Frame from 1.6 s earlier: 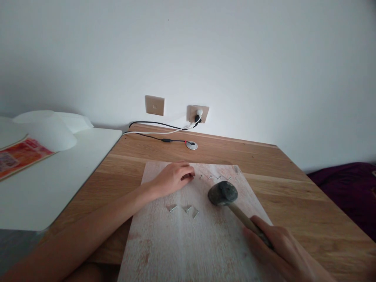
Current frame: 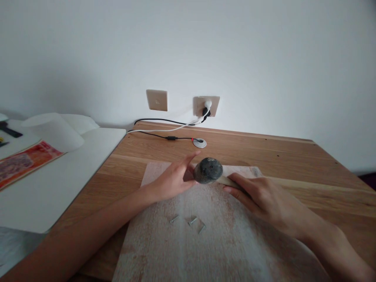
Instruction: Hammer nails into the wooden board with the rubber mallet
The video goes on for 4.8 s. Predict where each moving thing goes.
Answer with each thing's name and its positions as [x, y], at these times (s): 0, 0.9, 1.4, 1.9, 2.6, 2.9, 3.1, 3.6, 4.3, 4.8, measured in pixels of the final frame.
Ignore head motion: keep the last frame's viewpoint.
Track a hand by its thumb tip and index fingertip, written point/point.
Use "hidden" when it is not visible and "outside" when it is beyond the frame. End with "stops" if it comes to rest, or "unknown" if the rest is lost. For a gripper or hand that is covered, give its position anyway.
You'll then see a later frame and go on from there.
right hand: [224, 187]/[231, 196] [228, 190]/[234, 198] [229, 191]/[235, 200] [230, 191]/[238, 201] [228, 194]/[233, 203] [229, 194]/[236, 202] stops

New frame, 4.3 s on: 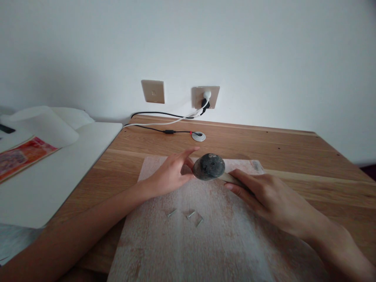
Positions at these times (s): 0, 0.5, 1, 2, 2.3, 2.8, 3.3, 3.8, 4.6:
rubber mallet with wooden handle: [222, 175] [223, 176] [220, 189] stops
small silver nail: [190, 214] [190, 214] [190, 214] [190, 214] [159, 194] [172, 182] [182, 174] stops
left hand: [194, 175]/[202, 148] [193, 175]/[201, 148] [194, 196]/[179, 198] [165, 182]/[170, 182] [152, 193]/[155, 190] [167, 182]/[169, 185] [180, 174]/[184, 176] stops
right hand: [227, 187]/[234, 194] [229, 188]/[236, 196] [224, 198]/[228, 201] [225, 197]/[225, 198] stops

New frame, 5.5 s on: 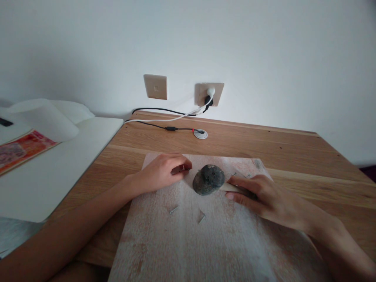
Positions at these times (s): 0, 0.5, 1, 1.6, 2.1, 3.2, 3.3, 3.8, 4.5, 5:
rubber mallet with wooden handle: [223, 186] [222, 186] [222, 185] [223, 185] [223, 186] [224, 185] [223, 185] [223, 186] [232, 184] [225, 164]
left hand: [184, 170]/[188, 171] [184, 171]/[189, 171] [186, 172]/[189, 171] [188, 171]/[189, 172] [190, 173]/[190, 173] [188, 173]/[187, 172] [188, 172]/[187, 172] [186, 172]/[188, 173] [188, 173]/[188, 173] [189, 175]/[191, 174]
right hand: [227, 195]/[227, 197] [227, 195]/[228, 198] [227, 195]/[227, 197] [228, 195]/[226, 196] [228, 195]/[226, 196] [228, 195]/[224, 195] [227, 195]/[224, 195] [227, 194]/[225, 195] [232, 194]/[234, 198] [227, 176]/[233, 180]

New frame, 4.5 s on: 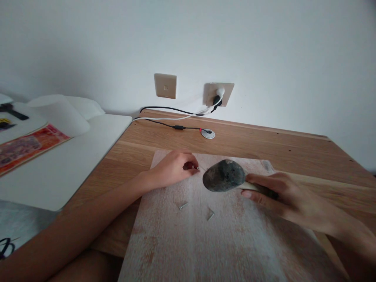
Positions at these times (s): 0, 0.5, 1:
rubber mallet with wooden handle: [241, 183] [236, 163] [225, 166]
right hand: [242, 192]/[243, 197] [238, 175]/[243, 179] [229, 176]/[235, 182]

